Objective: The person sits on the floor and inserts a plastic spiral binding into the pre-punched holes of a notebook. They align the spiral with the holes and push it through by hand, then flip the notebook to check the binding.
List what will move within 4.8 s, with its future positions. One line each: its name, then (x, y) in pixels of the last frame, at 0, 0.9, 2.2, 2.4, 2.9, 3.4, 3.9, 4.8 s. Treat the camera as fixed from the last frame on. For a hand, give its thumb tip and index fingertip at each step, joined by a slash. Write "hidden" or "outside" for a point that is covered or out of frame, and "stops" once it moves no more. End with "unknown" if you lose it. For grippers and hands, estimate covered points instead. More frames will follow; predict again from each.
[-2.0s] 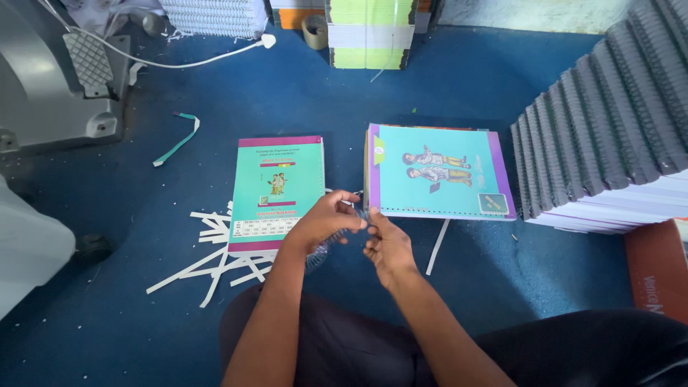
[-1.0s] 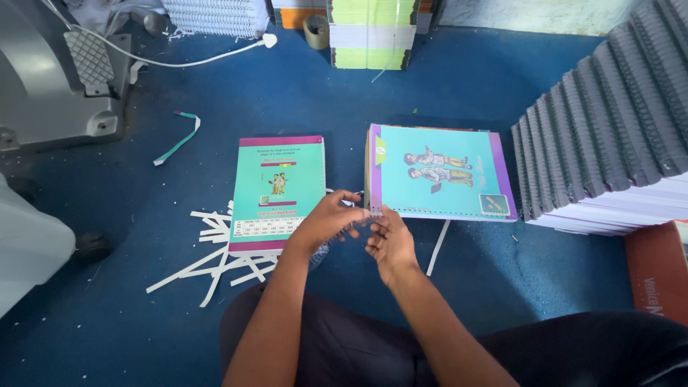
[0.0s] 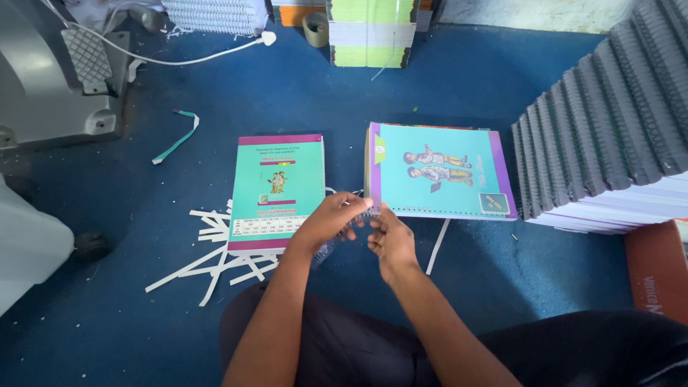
left hand: (366, 203)/(361, 208) (368, 214)/(359, 197) (367, 212)/(359, 198) (369, 208)/(365, 206) (369, 206)/(363, 206) (369, 213)/(361, 196) stops

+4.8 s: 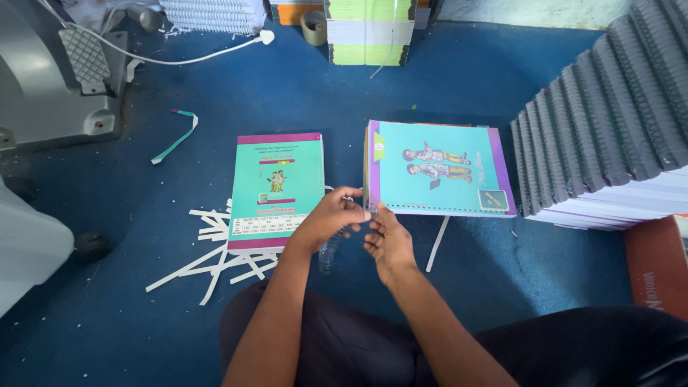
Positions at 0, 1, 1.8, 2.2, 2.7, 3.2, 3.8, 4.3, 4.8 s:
left hand: (369, 214)/(363, 195) (370, 209)/(359, 200) (369, 217)/(363, 193) (368, 222)/(363, 195) (367, 206)/(363, 201) (368, 209)/(358, 197) (369, 209)/(359, 196) (370, 212)/(359, 194) (362, 201)/(362, 204)
right hand: (382, 205)/(374, 219) (383, 209)/(376, 217) (392, 205)/(379, 219) (394, 203)/(383, 215) (392, 205)/(380, 214) (395, 202)/(379, 217) (394, 201)/(378, 216) (383, 206)/(380, 212) (383, 213)/(379, 209)

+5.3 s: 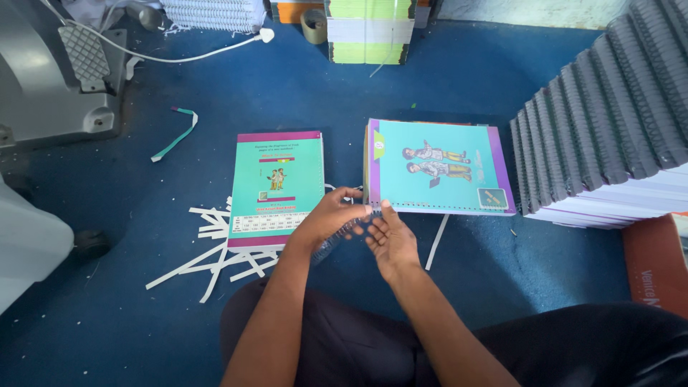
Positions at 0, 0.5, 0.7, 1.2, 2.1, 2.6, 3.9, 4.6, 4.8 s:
right hand: (386, 203)/(379, 214) (398, 200)/(381, 215) (403, 202)/(388, 211) (400, 201)/(383, 215) (386, 209)/(385, 204) (388, 202)/(384, 209) (400, 204)/(388, 214) stops

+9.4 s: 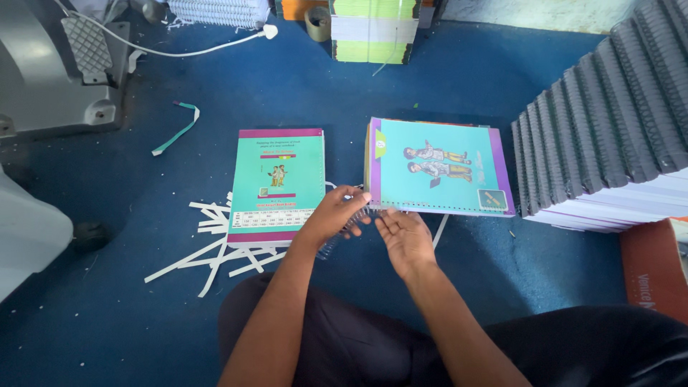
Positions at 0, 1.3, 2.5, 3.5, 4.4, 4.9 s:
left hand: (368, 196)/(362, 195) (371, 200)/(362, 195) (371, 202)/(363, 191) (373, 200)/(362, 193) (378, 214)/(373, 207) (383, 205)/(379, 207)
right hand: (393, 207)/(393, 202) (392, 206)/(385, 210) (419, 196)/(397, 209) (396, 205)/(395, 205) (403, 200)/(399, 217) (408, 212)/(406, 204)

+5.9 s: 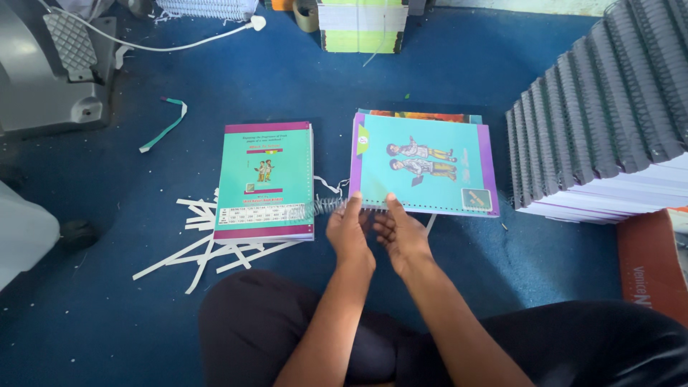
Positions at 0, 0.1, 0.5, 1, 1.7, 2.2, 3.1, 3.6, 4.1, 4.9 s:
left hand: (357, 198)/(356, 201) (362, 201)/(358, 197) (369, 195)/(362, 204) (368, 206)/(359, 199) (365, 204)/(360, 200) (355, 197)/(358, 204) (367, 203)/(354, 200) (373, 201)/(364, 200) (365, 202)/(354, 201) (370, 208)/(359, 209)
right hand: (391, 198)/(383, 212) (393, 194)/(385, 214) (388, 213)/(389, 201) (396, 201)/(393, 205) (400, 203)/(394, 203) (403, 205)/(391, 208) (401, 199)/(393, 206) (398, 210)/(400, 205) (399, 203)/(399, 207) (407, 201)/(399, 208)

